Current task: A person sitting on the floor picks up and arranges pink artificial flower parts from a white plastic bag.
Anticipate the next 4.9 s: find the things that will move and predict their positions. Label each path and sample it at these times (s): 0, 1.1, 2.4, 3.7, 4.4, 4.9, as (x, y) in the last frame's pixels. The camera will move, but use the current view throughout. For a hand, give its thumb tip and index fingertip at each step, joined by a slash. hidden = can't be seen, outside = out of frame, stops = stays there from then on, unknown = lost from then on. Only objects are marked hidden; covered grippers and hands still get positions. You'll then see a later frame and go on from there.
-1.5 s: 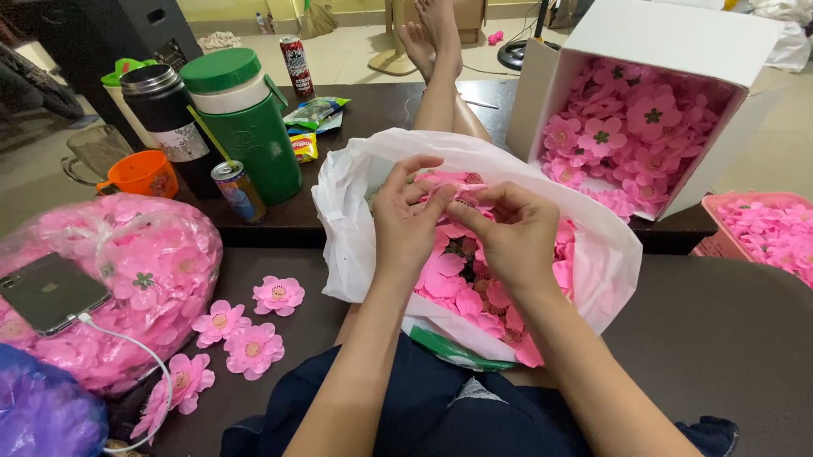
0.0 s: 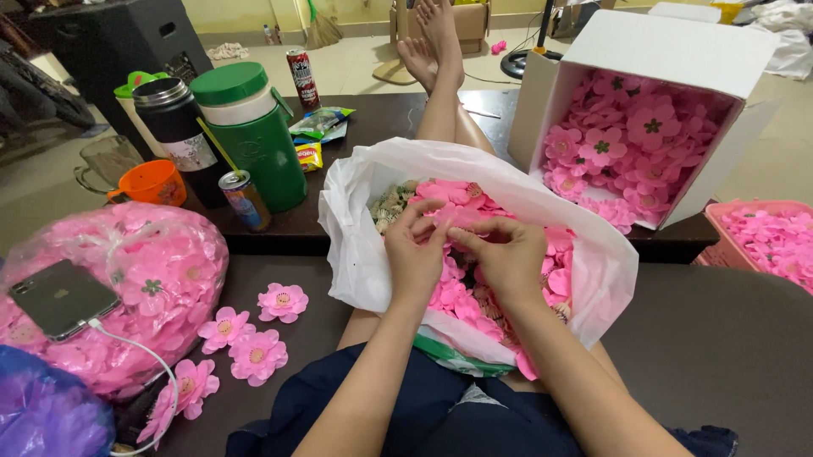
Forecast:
pink layered artificial flower: (451, 222) (469, 233) (500, 213) (493, 212) (524, 208) (501, 212)
flat pink petal layer: hidden hidden (449, 235) (444, 226) (457, 216) (442, 213)
left hand: (450, 222)/(443, 205) (450, 224)/(465, 219) (440, 222)/(437, 223) (441, 221)/(437, 244) (425, 231)/(387, 196) (431, 220)/(428, 221)
right hand: (454, 234)/(470, 225) (462, 231)/(471, 216) (482, 210)/(496, 197) (463, 226)/(497, 206) (485, 217)/(523, 200) (475, 209)/(480, 209)

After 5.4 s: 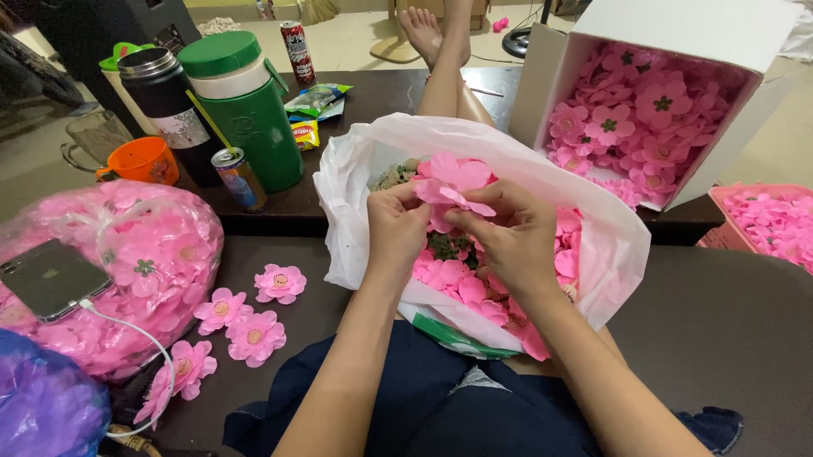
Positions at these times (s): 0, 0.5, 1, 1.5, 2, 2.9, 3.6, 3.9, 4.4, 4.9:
pink layered artificial flower: (457, 189) (458, 196) (453, 207) (461, 200) (454, 191) (426, 194) (486, 227) stops
small green star-shaped calyx: hidden hidden hidden hidden hidden (437, 243) (492, 175) (475, 206) stops
left hand: (439, 193)/(447, 189) (443, 196)/(452, 189) (441, 211)/(451, 196) (447, 208)/(452, 202) (438, 182)/(439, 197) (426, 191)/(417, 191) (449, 222)/(488, 216) (450, 220)/(488, 219) (454, 220)/(486, 218) (456, 219)/(484, 214)
right hand: (455, 211)/(471, 196) (457, 210)/(473, 197) (444, 208)/(466, 202) (457, 194)/(478, 200) (496, 167)/(505, 170) (434, 260)/(438, 240) (503, 174)/(503, 175) (482, 195)/(484, 208) (480, 203)/(488, 205) (480, 201)/(486, 193)

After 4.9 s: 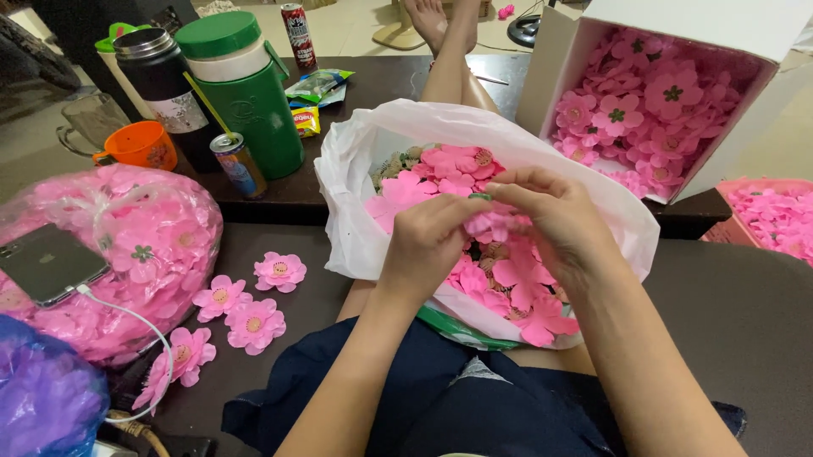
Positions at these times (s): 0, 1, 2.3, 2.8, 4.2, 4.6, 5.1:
pink layered artificial flower: (493, 221) (477, 194) (481, 206) (493, 213) (487, 189) (500, 204) (493, 203)
left hand: (461, 210)/(490, 205) (465, 177)/(458, 186) (476, 211)/(464, 241) (493, 236)/(486, 232) (495, 228)/(486, 214) (485, 239)/(485, 233) (482, 234)/(487, 243)
right hand: (486, 192)/(492, 184) (491, 212)/(495, 183) (500, 215)/(496, 190) (509, 222)/(508, 199) (491, 198)/(485, 186) (510, 199)/(515, 206) (495, 202)/(492, 200)

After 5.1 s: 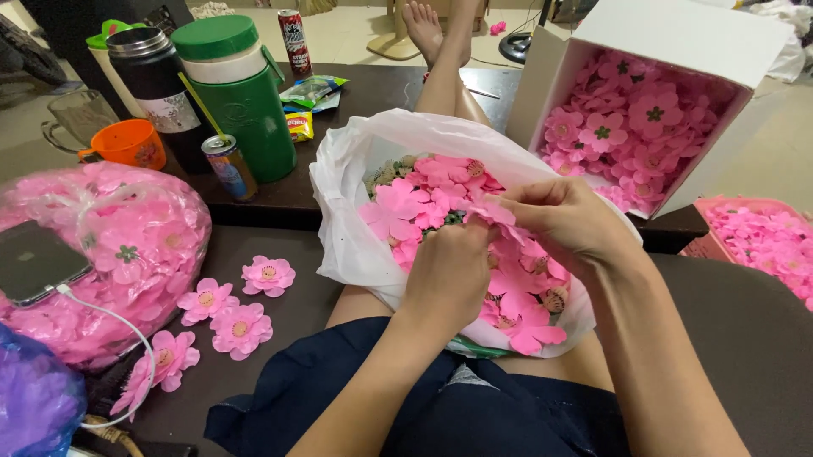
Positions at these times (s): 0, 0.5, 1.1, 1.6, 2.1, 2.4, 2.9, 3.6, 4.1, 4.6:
pink layered artificial flower: (492, 213) (494, 194) (505, 225) (507, 210) (497, 215) (504, 230) (506, 208) (503, 228) (499, 210) (514, 208)
left hand: (481, 243)/(485, 253) (491, 204)/(487, 225) (473, 252)/(480, 252) (495, 214)/(503, 249) (479, 240)/(470, 254) (483, 249)/(479, 263) (498, 215)/(496, 228) (482, 248)/(476, 259) (487, 210)/(493, 242) (505, 225)/(511, 220)
right hand: (494, 212)/(491, 210) (500, 202)/(495, 200) (515, 228)/(502, 226) (500, 221)/(497, 208) (517, 209)/(512, 207) (502, 230)/(501, 227) (508, 200)/(509, 207) (499, 217)/(505, 229) (492, 206)/(492, 211) (553, 178)/(545, 174)

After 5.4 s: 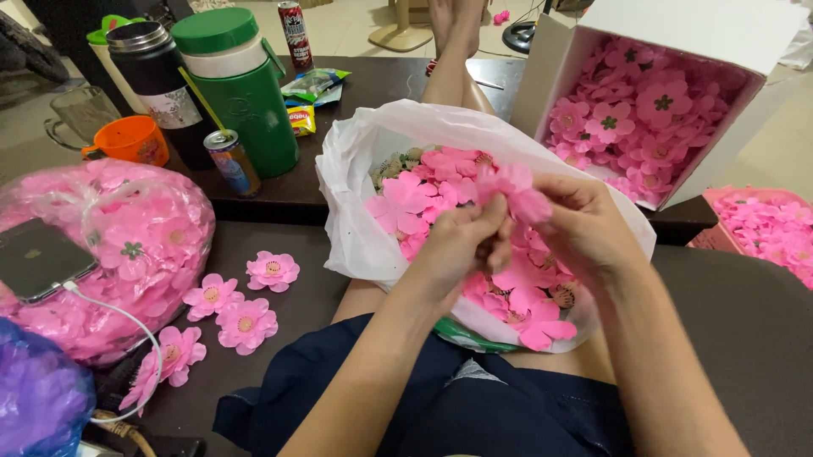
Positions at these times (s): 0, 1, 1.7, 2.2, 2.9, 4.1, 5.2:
pink layered artificial flower: (513, 193) (489, 213) (505, 216) (497, 229) (548, 230) hidden hidden
left hand: (502, 193)/(505, 233) (455, 186)/(456, 197) (465, 181)/(474, 196) (502, 199)/(486, 196) (439, 189)/(437, 193) (439, 230)/(428, 217) (468, 213)/(469, 197)
right hand: (519, 200)/(508, 189) (485, 210)/(486, 206) (506, 218)/(506, 217) (487, 235)/(492, 228) (560, 244)/(555, 236) (464, 216)/(462, 206) (504, 161)/(506, 160)

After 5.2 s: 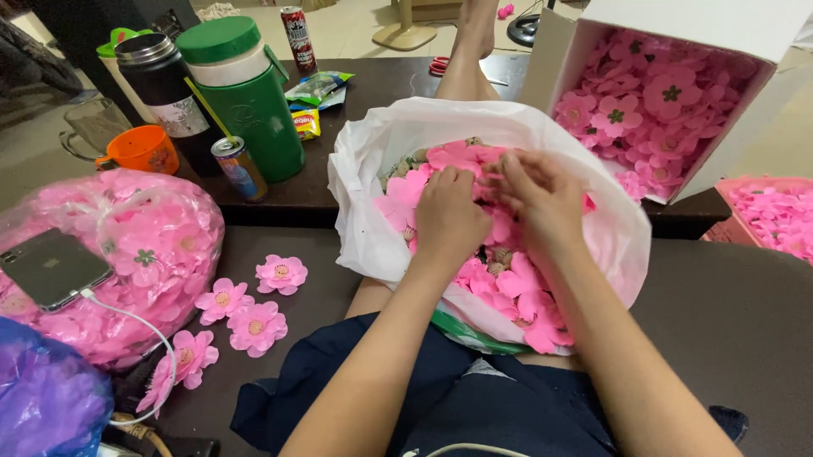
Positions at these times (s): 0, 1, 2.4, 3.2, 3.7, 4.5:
small beige flower stamen: hidden (502, 176) (491, 187) (477, 195) (460, 195) (471, 190)
left hand: (472, 210)/(473, 194) (473, 186)/(455, 165) (446, 167)/(447, 179) (444, 171)/(442, 157) (450, 177)/(461, 178) (467, 184)/(479, 184)
right hand: (505, 156)/(508, 156) (509, 169)/(503, 159) (493, 182)/(494, 170) (468, 200)/(487, 181) (451, 204)/(463, 195) (469, 192)/(480, 190)

